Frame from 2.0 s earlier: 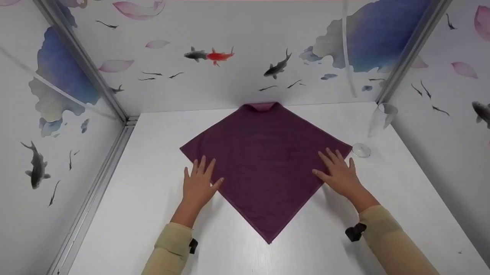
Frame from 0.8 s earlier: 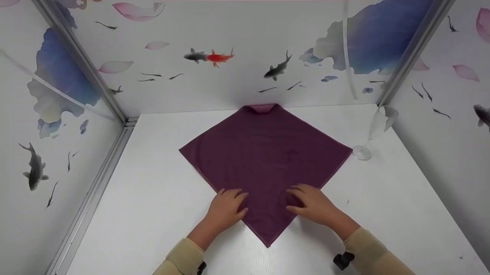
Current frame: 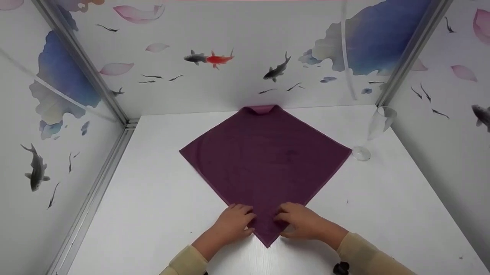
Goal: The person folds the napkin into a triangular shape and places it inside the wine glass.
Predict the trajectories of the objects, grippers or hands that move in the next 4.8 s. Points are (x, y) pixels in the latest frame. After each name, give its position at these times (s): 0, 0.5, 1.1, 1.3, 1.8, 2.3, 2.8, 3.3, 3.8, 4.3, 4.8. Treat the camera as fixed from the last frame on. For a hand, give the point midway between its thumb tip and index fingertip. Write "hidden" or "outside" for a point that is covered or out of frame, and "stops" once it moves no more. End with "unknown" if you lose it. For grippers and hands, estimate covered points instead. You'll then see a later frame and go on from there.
purple cloth napkin: (265, 159) (265, 159) (265, 159) (265, 159) (265, 159) (266, 158) (265, 158) (265, 160) (266, 163) (267, 167) (267, 172)
left hand: (257, 222) (257, 227) (256, 230) (256, 230) (260, 228) (267, 224) (267, 217) (270, 215) (269, 216) (258, 219) (254, 214)
right hand: (281, 228) (285, 232) (283, 231) (284, 230) (282, 226) (283, 216) (282, 213) (285, 215) (289, 213) (290, 209) (291, 206)

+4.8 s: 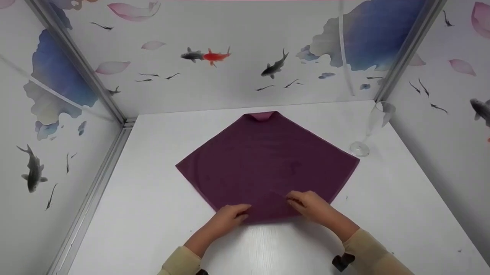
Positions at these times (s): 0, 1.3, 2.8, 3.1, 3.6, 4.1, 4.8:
left hand: (254, 212) (252, 200) (258, 196) (252, 194) (245, 175) (242, 164) (245, 157)
right hand: (290, 203) (296, 198) (288, 163) (286, 161) (287, 153) (285, 152) (277, 150)

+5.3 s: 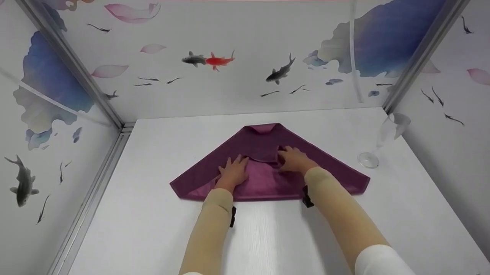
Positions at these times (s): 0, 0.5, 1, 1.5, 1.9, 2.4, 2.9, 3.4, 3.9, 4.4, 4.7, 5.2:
purple cloth napkin: (266, 170) (266, 169) (265, 171) (265, 176) (265, 181) (265, 185) (265, 185) (264, 182) stops
left hand: (252, 166) (254, 165) (254, 167) (253, 172) (252, 177) unknown
right hand: (281, 162) (278, 158) (279, 161) (278, 166) (277, 170) (278, 174) (279, 172) (276, 162) (275, 157) (280, 159) stops

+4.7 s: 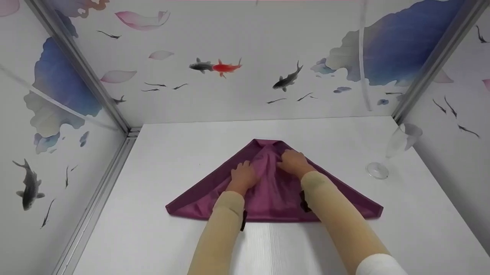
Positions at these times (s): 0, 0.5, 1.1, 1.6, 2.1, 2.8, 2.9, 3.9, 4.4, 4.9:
purple cloth napkin: (269, 189) (271, 190) (270, 182) (269, 182) (269, 181) stops
left hand: (259, 171) (263, 170) (261, 160) (259, 160) (259, 159) (260, 155) (260, 154) (262, 161) (265, 172) (267, 182)
right hand: (284, 163) (287, 164) (282, 156) (281, 155) (280, 151) (279, 150) (279, 149) (274, 161) (278, 169) (277, 178)

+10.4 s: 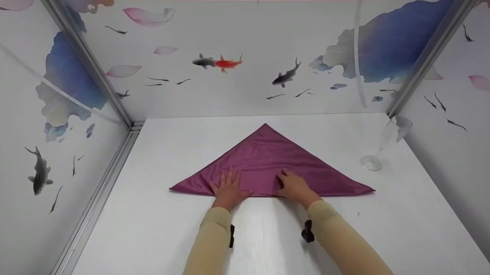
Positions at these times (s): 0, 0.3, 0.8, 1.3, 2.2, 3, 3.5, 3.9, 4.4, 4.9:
left hand: (250, 181) (239, 181) (225, 181) (224, 181) (228, 178) (234, 185) (219, 190) (203, 192) (196, 192) (197, 187)
right hand: (279, 183) (279, 183) (279, 183) (279, 183) (279, 180) (300, 189) (323, 194) (338, 196) (342, 196) (342, 196)

